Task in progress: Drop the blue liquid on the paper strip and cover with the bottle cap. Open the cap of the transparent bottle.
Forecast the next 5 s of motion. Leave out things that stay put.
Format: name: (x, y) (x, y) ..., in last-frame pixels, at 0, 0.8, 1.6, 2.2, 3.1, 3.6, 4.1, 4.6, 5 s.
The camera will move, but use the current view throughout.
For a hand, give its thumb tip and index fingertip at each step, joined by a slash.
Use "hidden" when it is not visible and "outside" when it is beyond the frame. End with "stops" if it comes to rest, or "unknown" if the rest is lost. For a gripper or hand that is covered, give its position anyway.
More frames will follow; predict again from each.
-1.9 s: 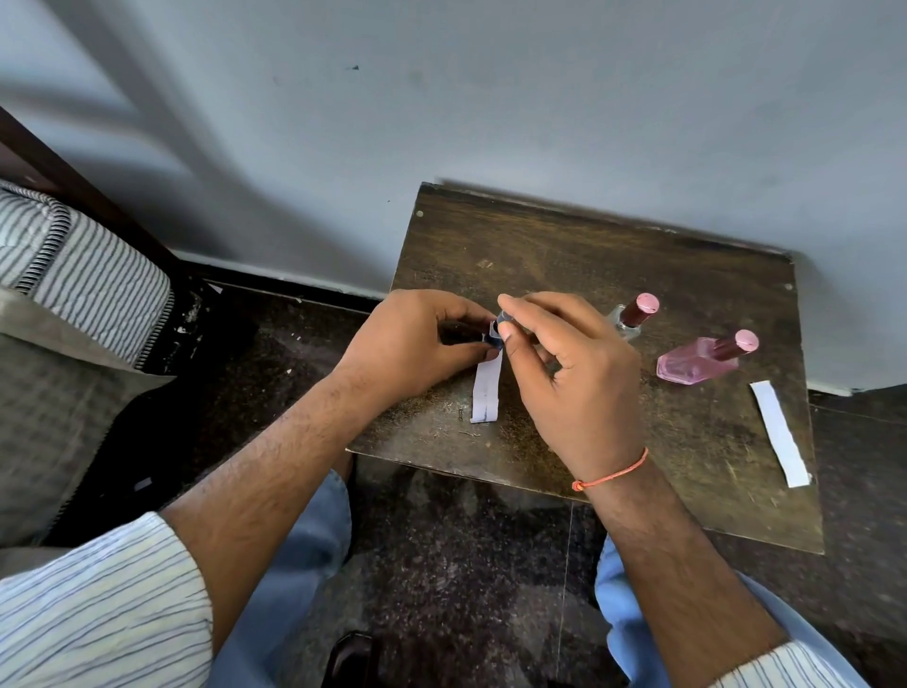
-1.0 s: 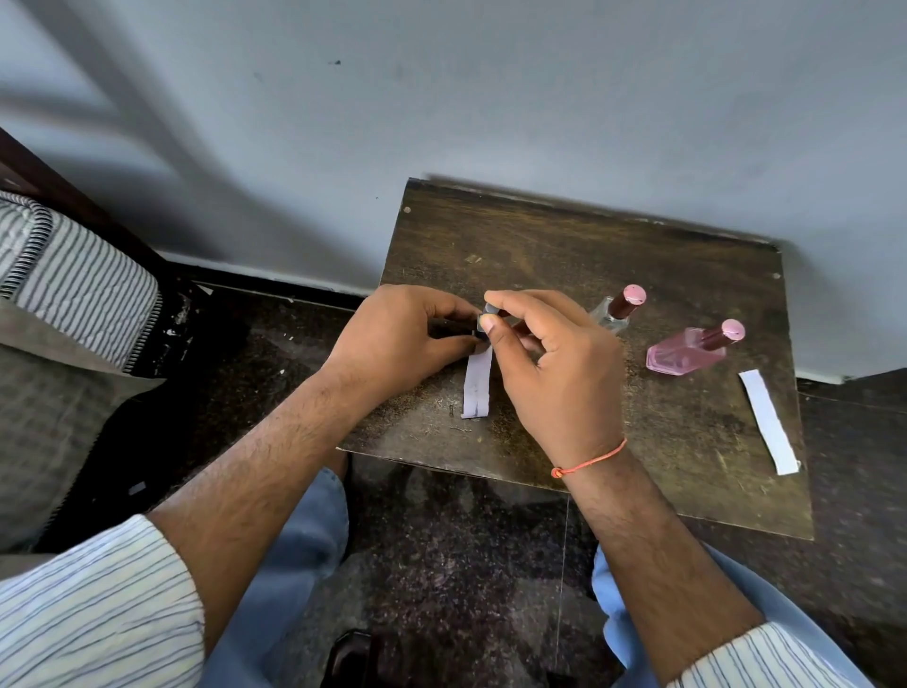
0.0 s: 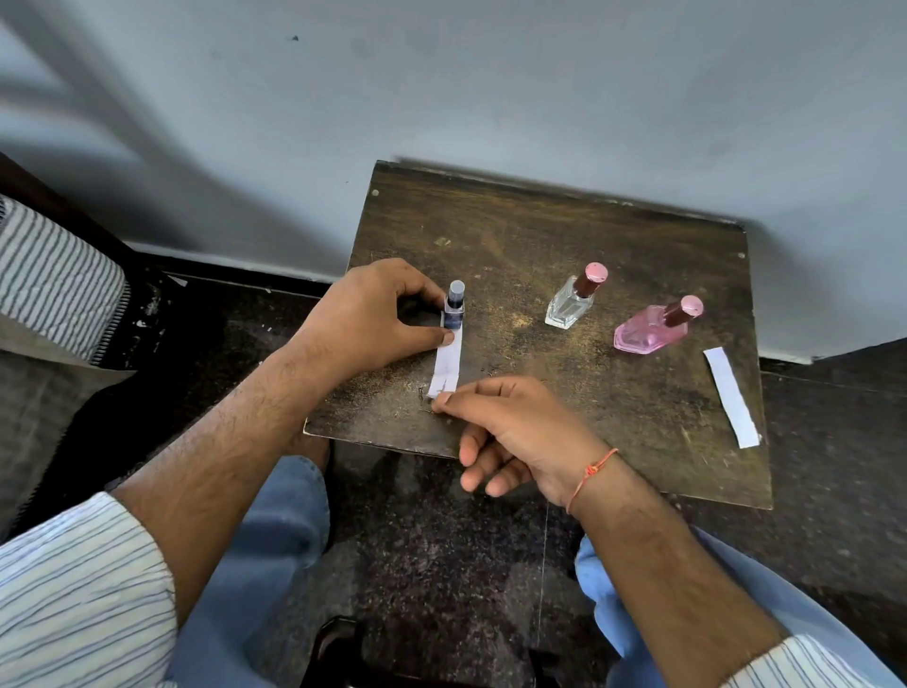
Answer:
clear glass spray bottle: (568, 304) (568, 304) (568, 304) (573, 306) (541, 351) (533, 349) (534, 354) (535, 341) (550, 325)
maroon bottle cap with pink top: (591, 278) (591, 278) (591, 278) (587, 285) (575, 281) (585, 252) (530, 256) (519, 262) (519, 262)
left hand: (451, 338)/(446, 309) (451, 335)/(445, 306) (567, 373)/(555, 305) (552, 352)/(548, 278) (550, 371)/(550, 340) (539, 372)/(542, 340) (541, 375)/(543, 347) (542, 362)/(544, 324) (558, 345)/(559, 319)
right hand: (438, 397)/(433, 411) (455, 404)/(446, 367) (601, 339)/(616, 309) (578, 308)/(587, 282) (578, 293)/(577, 276) (582, 266)/(581, 226) (521, 261)/(516, 244) (564, 247)/(550, 176) (735, 364)/(759, 332)

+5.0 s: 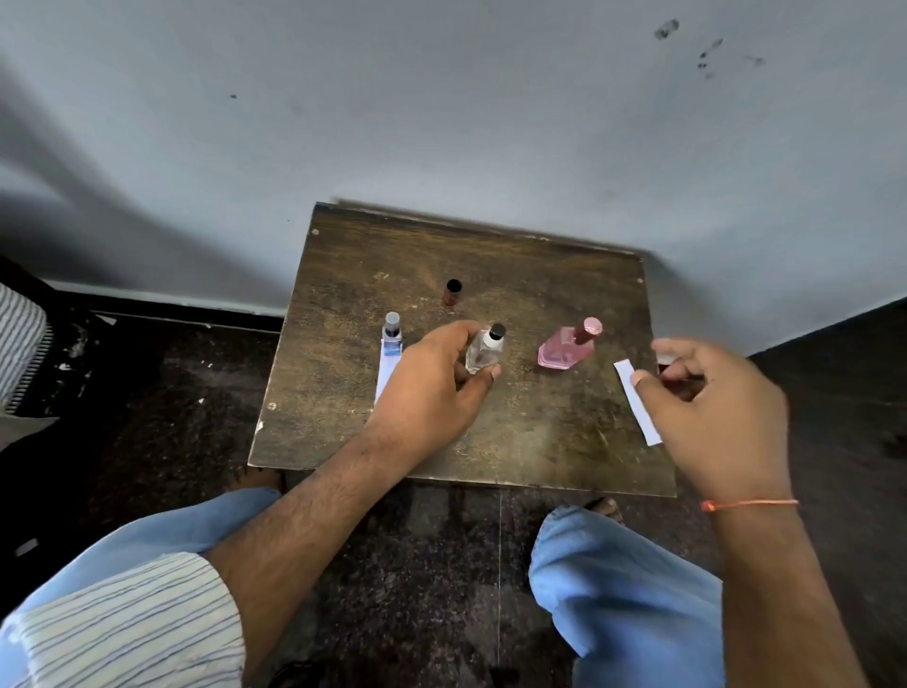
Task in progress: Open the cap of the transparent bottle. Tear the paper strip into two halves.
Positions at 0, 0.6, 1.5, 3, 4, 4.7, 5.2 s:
white paper strip: (638, 401) (639, 393) (626, 391) (514, 407) (498, 412) stops
left hand: (492, 366)/(492, 343) (492, 361)/(489, 334) (509, 405)/(488, 378) (502, 399)/(523, 428) (485, 407)/(501, 436) stops
right hand: (638, 375)/(655, 348) (628, 404)/(657, 377) (626, 406)/(632, 394) (554, 436)/(551, 394) (529, 431)/(524, 391) (549, 406)/(537, 387) (551, 405)/(548, 399)

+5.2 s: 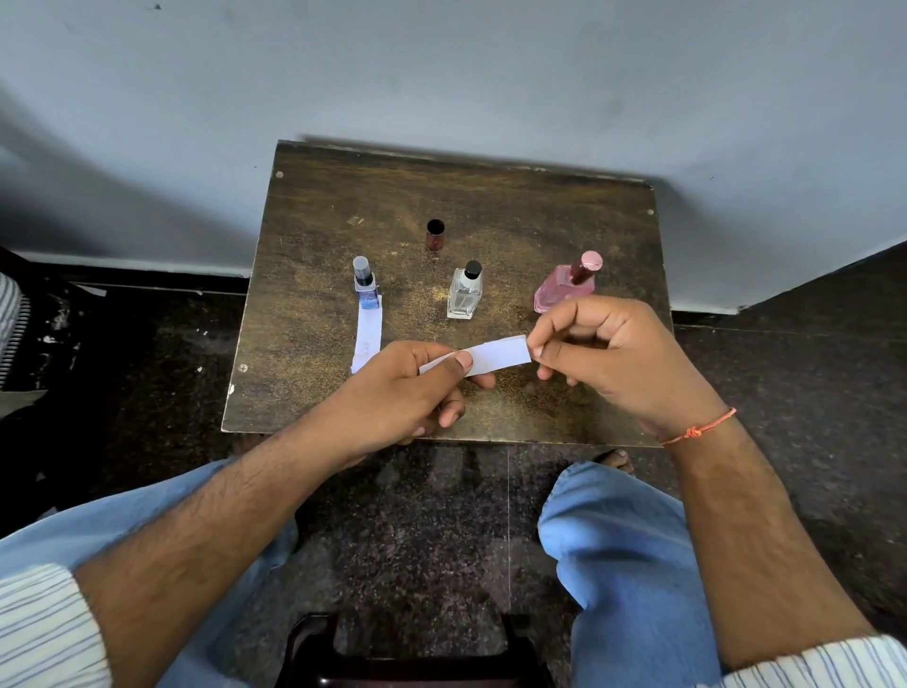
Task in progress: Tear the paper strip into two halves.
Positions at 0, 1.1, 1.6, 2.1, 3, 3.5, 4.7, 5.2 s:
white paper strip: (480, 357) (491, 343) (496, 361) (509, 362) (513, 358) (515, 342) (480, 371) (484, 348)
white paper strip: hidden (505, 365) (509, 427) (510, 521) (546, 394) (562, 387) (639, 330) (639, 330)
left hand: (464, 353)/(485, 385) (478, 340)/(504, 371) (488, 378)/(515, 393) (502, 375)/(522, 401) (530, 366)/(544, 379) (510, 348)/(526, 357) (492, 388)/(487, 399) (474, 345)/(473, 358)
right hand: (538, 352)/(533, 345) (518, 384)/(520, 376) (525, 451)/(533, 445) (559, 491)/(571, 484) (549, 368)/(551, 377) (578, 391)/(579, 380) (496, 377)/(501, 386) (498, 352)/(512, 380)

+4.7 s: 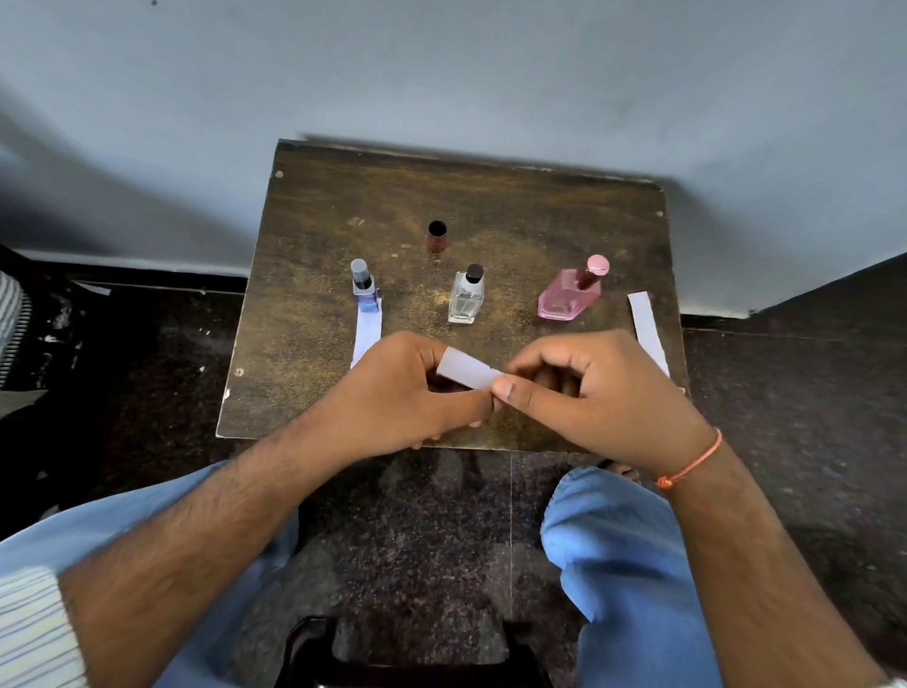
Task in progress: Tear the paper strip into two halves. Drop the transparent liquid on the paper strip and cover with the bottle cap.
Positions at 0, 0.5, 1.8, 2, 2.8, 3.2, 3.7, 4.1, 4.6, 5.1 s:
clear glass spray bottle: (466, 296) (466, 296) (510, 314) (521, 324) (531, 337) (533, 330) (496, 336) (498, 337) hidden hidden
white paper strip: (482, 377) (486, 354) (435, 329) (445, 333) (459, 341) (458, 339) (461, 341) stops
left hand: (494, 395)/(489, 406) (476, 350)/(475, 364) (427, 317)/(435, 344) (439, 322)/(435, 354) (451, 328)/(432, 371) (451, 326)/(427, 370) (451, 328)/(429, 371) stops
right hand: (498, 384)/(503, 393) (500, 358)/(515, 387) (513, 293)/(473, 293) (521, 295)/(487, 303) (545, 253)/(500, 334) (546, 251)/(493, 328) (490, 281)/(521, 351) (499, 284)/(524, 350) (507, 277)/(529, 345) (517, 279)/(529, 345)

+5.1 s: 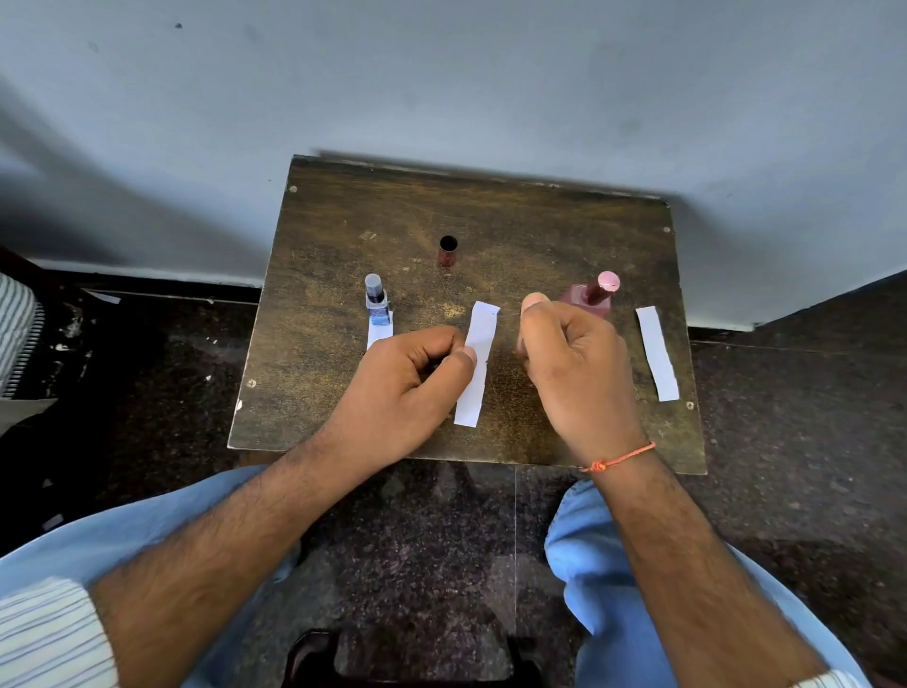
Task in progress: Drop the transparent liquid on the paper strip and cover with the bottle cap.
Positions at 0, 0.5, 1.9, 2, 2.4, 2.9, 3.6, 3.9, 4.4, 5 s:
clear glass spray bottle: hidden hidden (569, 330) (573, 324) (543, 352) (548, 352) (523, 364) (512, 363) (510, 351) (506, 325)
white paper strip: (476, 363) (479, 363) (496, 328) (493, 322) (473, 316) (476, 346) (474, 383) (468, 381) (464, 369) (463, 372)
left hand: (468, 349)/(443, 389) (471, 348)/(446, 389) (485, 363)/(484, 373) (478, 344)/(476, 355) (460, 314)/(460, 323) (465, 325)/(465, 338) (427, 328)/(428, 364) (453, 392)/(460, 355) (450, 391)/(465, 349) (454, 382)/(464, 346)
right hand: (534, 296)/(543, 360) (537, 292)/(549, 358) (506, 326)/(526, 329) (511, 322)/(533, 333) (478, 355)/(494, 357) (488, 341)/(496, 353) (479, 385)/(506, 402) (477, 381)/(510, 402) (474, 363)/(502, 387) (485, 341)/(499, 316)

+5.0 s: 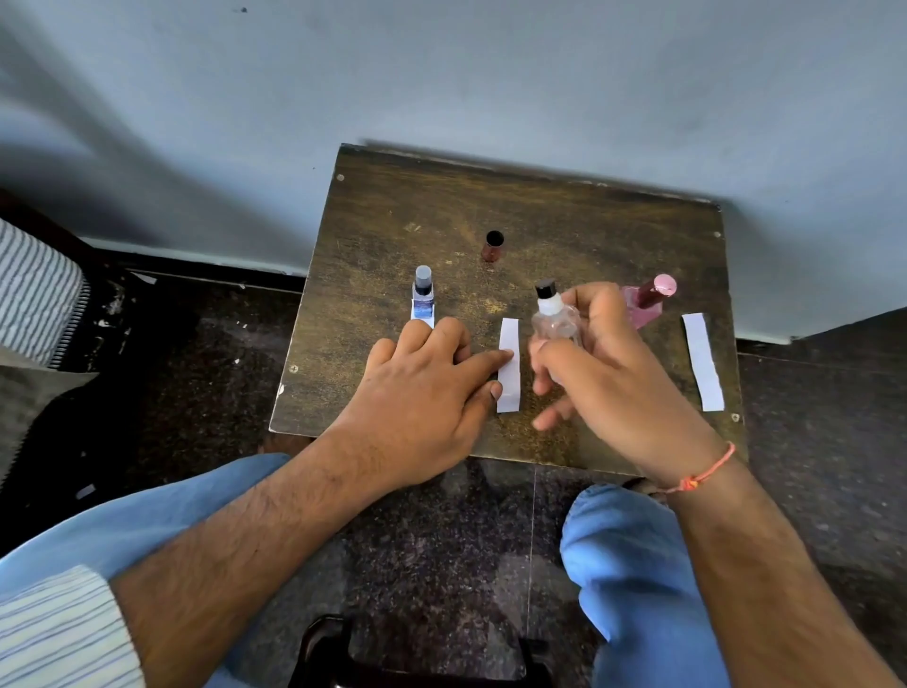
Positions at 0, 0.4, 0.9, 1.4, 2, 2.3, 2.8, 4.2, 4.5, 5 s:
clear glass spray bottle: (557, 323) (543, 302) (521, 311) (516, 314) stops
maroon bottle cap with pink top: (493, 245) (493, 245) (493, 245) (493, 245) (493, 245) (496, 245) (553, 184) (545, 286) (538, 292) (536, 290)
left hand: (495, 378)/(504, 343) (496, 379)/(506, 345) (493, 377)/(505, 340) (493, 382)/(502, 341) (498, 369)/(476, 394) (497, 357)/(480, 383) (504, 357)/(501, 356) (514, 330)/(516, 290) stops
right hand: (532, 339)/(547, 315) (536, 319)/(540, 280) (531, 325)/(532, 279) (525, 338)/(535, 274) (506, 232)/(498, 206) (503, 263)/(485, 228) (537, 212)/(541, 177) (557, 296)/(547, 259) (544, 294)/(538, 272) (541, 296)/(539, 273)

